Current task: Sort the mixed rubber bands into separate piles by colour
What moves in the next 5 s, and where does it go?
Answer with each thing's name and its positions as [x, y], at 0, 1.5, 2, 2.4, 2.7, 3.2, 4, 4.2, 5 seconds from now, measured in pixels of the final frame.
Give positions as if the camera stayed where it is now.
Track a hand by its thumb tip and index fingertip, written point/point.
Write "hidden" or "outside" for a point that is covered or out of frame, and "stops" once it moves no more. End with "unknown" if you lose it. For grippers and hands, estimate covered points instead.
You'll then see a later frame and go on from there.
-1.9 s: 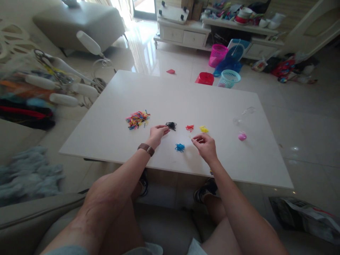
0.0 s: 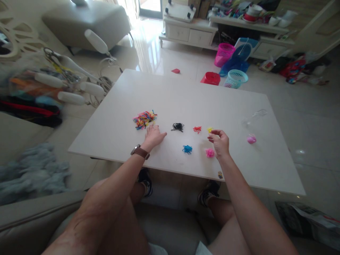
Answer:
yellow rubber band: hidden [187, 140] [189, 143] [188, 142] [188, 145] [193, 141] [211, 134] hidden hidden
blue rubber band: hidden hidden hidden hidden hidden [191, 141] [187, 139] [185, 140] [183, 144]
left hand: [165, 135]/[160, 129] [189, 141]/[183, 137] [192, 144]/[187, 141] [189, 144]/[186, 143] [187, 148]/[187, 145] [195, 144]/[193, 141] [188, 138]/[188, 137] [184, 140]/[186, 138] [173, 135]/[168, 131]
right hand: [209, 134]/[212, 132] [192, 143]/[191, 139] [189, 144]/[189, 145] [195, 140]/[195, 141] [197, 139]/[197, 141] [192, 141]/[193, 142] [207, 137]/[210, 129] [210, 139]/[214, 130] [209, 137]/[210, 131]

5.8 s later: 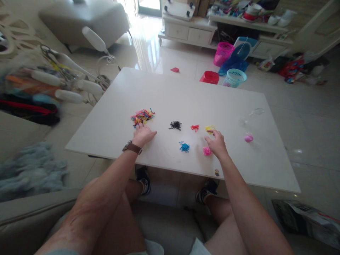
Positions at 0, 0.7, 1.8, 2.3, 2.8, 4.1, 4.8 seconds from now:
pink rubber band: hidden hidden hidden [183, 134] [190, 140] [210, 147] hidden
left hand: [155, 132]/[145, 126] [176, 137]/[175, 126] [158, 130]/[148, 123] [183, 138]/[185, 135] [189, 144]/[191, 141] [168, 130]/[163, 126] [152, 131]/[141, 126]
right hand: [206, 136]/[207, 132] [203, 138]/[204, 133] [203, 137]/[204, 133] [196, 138]/[196, 135] [191, 140]/[191, 138] [211, 149]/[209, 148] [209, 147]/[209, 146]

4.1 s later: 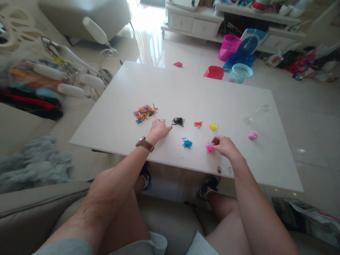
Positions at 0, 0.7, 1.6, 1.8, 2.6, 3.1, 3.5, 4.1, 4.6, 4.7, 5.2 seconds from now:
blue rubber band: hidden hidden [163, 116] [172, 121] [190, 137] [190, 139] [184, 138] hidden hidden hidden hidden
left hand: [170, 127]/[165, 122] [155, 127]/[143, 122] [163, 117]/[163, 115] [172, 118]/[170, 119] [191, 141]/[189, 137] [190, 142]/[189, 137] [182, 141]/[183, 139] [182, 139]/[184, 138] [160, 127]/[149, 121] [158, 127]/[146, 121] [156, 127]/[146, 120]
right hand: [214, 147]/[212, 145] [212, 144]/[212, 144] [210, 143]/[210, 143] [208, 143]/[209, 143] [194, 140]/[193, 137] [193, 140]/[192, 140] [196, 140]/[194, 139] [196, 140]/[194, 140] stops

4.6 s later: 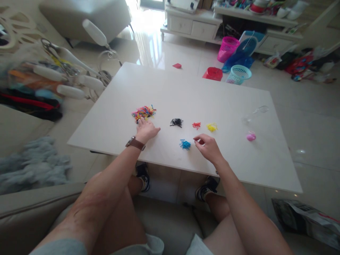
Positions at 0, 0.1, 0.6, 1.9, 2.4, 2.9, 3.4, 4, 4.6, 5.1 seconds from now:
red rubber band: hidden hidden hidden hidden hidden hidden hidden hidden [154, 123] [183, 135]
left hand: [159, 128]/[148, 122] [156, 128]/[145, 122] [155, 128]/[145, 121] [148, 118]/[148, 118] [145, 114]/[143, 112] [143, 119]/[142, 117] [142, 125]/[143, 122] [143, 126]/[144, 124] [151, 126]/[152, 126] [178, 136]/[180, 137]
right hand: [196, 141]/[193, 142] [196, 142]/[193, 142] [196, 142]/[193, 143] [193, 144]/[191, 145] [193, 144]/[191, 145] [193, 145]/[190, 146] [192, 146]/[190, 147] [192, 146]/[190, 148] [192, 146]/[190, 147] [191, 144]/[188, 144]

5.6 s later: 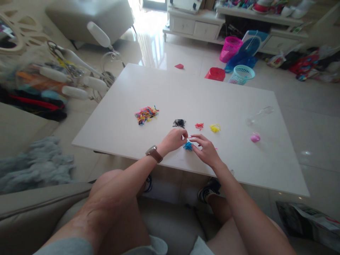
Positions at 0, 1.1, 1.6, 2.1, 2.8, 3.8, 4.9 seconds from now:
red rubber band: [189, 138] [199, 127] hidden hidden hidden hidden hidden
yellow rubber band: hidden [185, 136] [187, 138] [188, 138] [191, 136] [213, 129] hidden
left hand: [186, 139]/[187, 140] [183, 136]/[184, 138] [185, 137]/[186, 139] [186, 138]/[187, 140] [185, 137]/[186, 136] [182, 137]/[185, 136] [168, 130]/[163, 126]
right hand: [193, 145]/[188, 142] [192, 138]/[189, 136] [189, 144]/[185, 141] [189, 144]/[185, 141] [193, 140]/[189, 138] [207, 134]/[211, 127] [208, 134]/[210, 130]

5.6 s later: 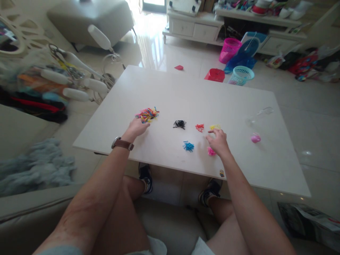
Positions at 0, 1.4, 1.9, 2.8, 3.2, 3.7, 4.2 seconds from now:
blue rubber band: hidden [177, 128] [188, 135] [190, 143] hidden hidden hidden
black rubber band: hidden [177, 129] [187, 136] [185, 136] [185, 136] [185, 136] [188, 135]
left hand: [149, 125]/[147, 126] [178, 130]/[177, 127] [189, 136]/[187, 134] [187, 135]/[184, 132] [187, 136]/[184, 133] stops
right hand: [207, 136]/[208, 134] [196, 136]/[195, 134] [191, 142]/[186, 137] [191, 144]/[189, 146] [193, 144]/[191, 144] [188, 146]/[183, 140] [191, 144]/[187, 139]

